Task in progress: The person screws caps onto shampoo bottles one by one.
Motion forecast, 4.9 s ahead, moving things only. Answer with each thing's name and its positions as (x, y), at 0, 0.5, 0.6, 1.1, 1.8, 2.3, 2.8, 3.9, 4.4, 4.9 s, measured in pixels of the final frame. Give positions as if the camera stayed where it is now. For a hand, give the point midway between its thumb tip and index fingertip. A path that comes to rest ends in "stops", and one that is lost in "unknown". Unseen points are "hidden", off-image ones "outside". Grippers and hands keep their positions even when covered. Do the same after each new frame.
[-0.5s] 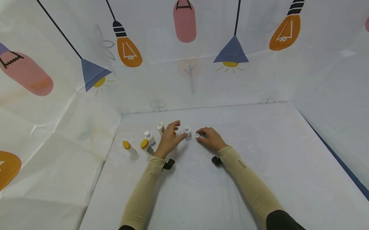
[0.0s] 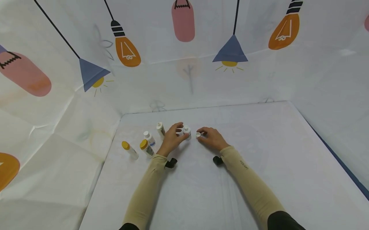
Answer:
small white bottle: (187, 134) (187, 132) (187, 132) (187, 132) (187, 131) (188, 132) (193, 136) (196, 139) stops
small white cap: (198, 135) (200, 133) (201, 133) (204, 130) (210, 128) (213, 128) (210, 130) (206, 135) (209, 138) (208, 137)
left hand: (186, 129) (188, 131) (188, 131) (188, 132) (189, 131) (191, 131) (196, 136) (199, 139) (204, 143) (203, 142)
right hand: (198, 136) (200, 135) (201, 134) (203, 131) (211, 130) (213, 129) (211, 131) (207, 136) (212, 138) (211, 131)

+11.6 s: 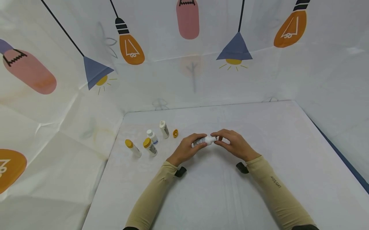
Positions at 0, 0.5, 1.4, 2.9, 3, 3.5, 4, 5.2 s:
small white bottle: (202, 141) (202, 141) (198, 140) (171, 145) stops
small white cap: (213, 139) (214, 139) (203, 135) (170, 139) stops
left hand: (207, 142) (208, 142) (201, 140) (171, 143) (170, 143) (167, 140) (155, 129) (164, 125)
right hand: (215, 142) (216, 142) (216, 139) (222, 140) (222, 140) (222, 140) (224, 136) (214, 130)

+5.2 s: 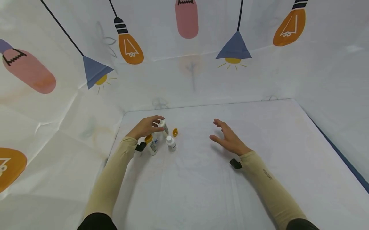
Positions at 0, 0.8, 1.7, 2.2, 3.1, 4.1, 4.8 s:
tall white shampoo bottle with green label: (164, 128) (164, 128) (164, 127) (164, 127) (162, 127) (159, 120) (175, 132)
yellow cap: (175, 132) (175, 132) (175, 132) (176, 132) (183, 129) (193, 125) (203, 121)
left hand: (163, 124) (163, 125) (164, 124) (163, 124) (161, 124) (156, 114) (177, 120)
right hand: (213, 129) (189, 127) (174, 132) (174, 133) (181, 130) (193, 126) (202, 124)

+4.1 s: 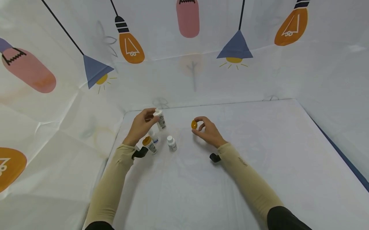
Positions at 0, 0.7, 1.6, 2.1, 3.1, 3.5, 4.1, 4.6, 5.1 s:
tall white shampoo bottle with green label: (160, 119) (177, 132) (194, 140) (195, 143) (196, 146) (199, 149) stops
yellow cap: (194, 125) (204, 121) (205, 131) (204, 136) (206, 141) (210, 143) stops
left hand: (157, 113) (179, 120) (198, 135) (200, 138) (203, 142) (206, 145) (203, 144) (204, 144) (206, 146)
right hand: (194, 126) (204, 124) (207, 134) (207, 139) (207, 144) (210, 145) (210, 145) (209, 146) (212, 148)

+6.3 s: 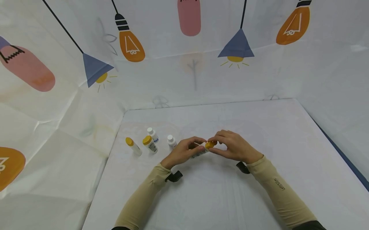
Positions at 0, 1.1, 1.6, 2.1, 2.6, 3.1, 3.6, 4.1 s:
tall white shampoo bottle with green label: (199, 150) (199, 150) (199, 150) (199, 150) (199, 150) (201, 150) (201, 151) (200, 139)
yellow cap: (210, 145) (210, 144) (210, 145) (209, 145) (209, 145) (210, 145) (211, 145) (204, 131)
left hand: (206, 146) (206, 145) (207, 146) (206, 145) (206, 145) (207, 146) (208, 147) (205, 133)
right hand: (211, 149) (214, 144) (213, 146) (211, 146) (211, 147) (211, 148) (212, 148) (218, 142)

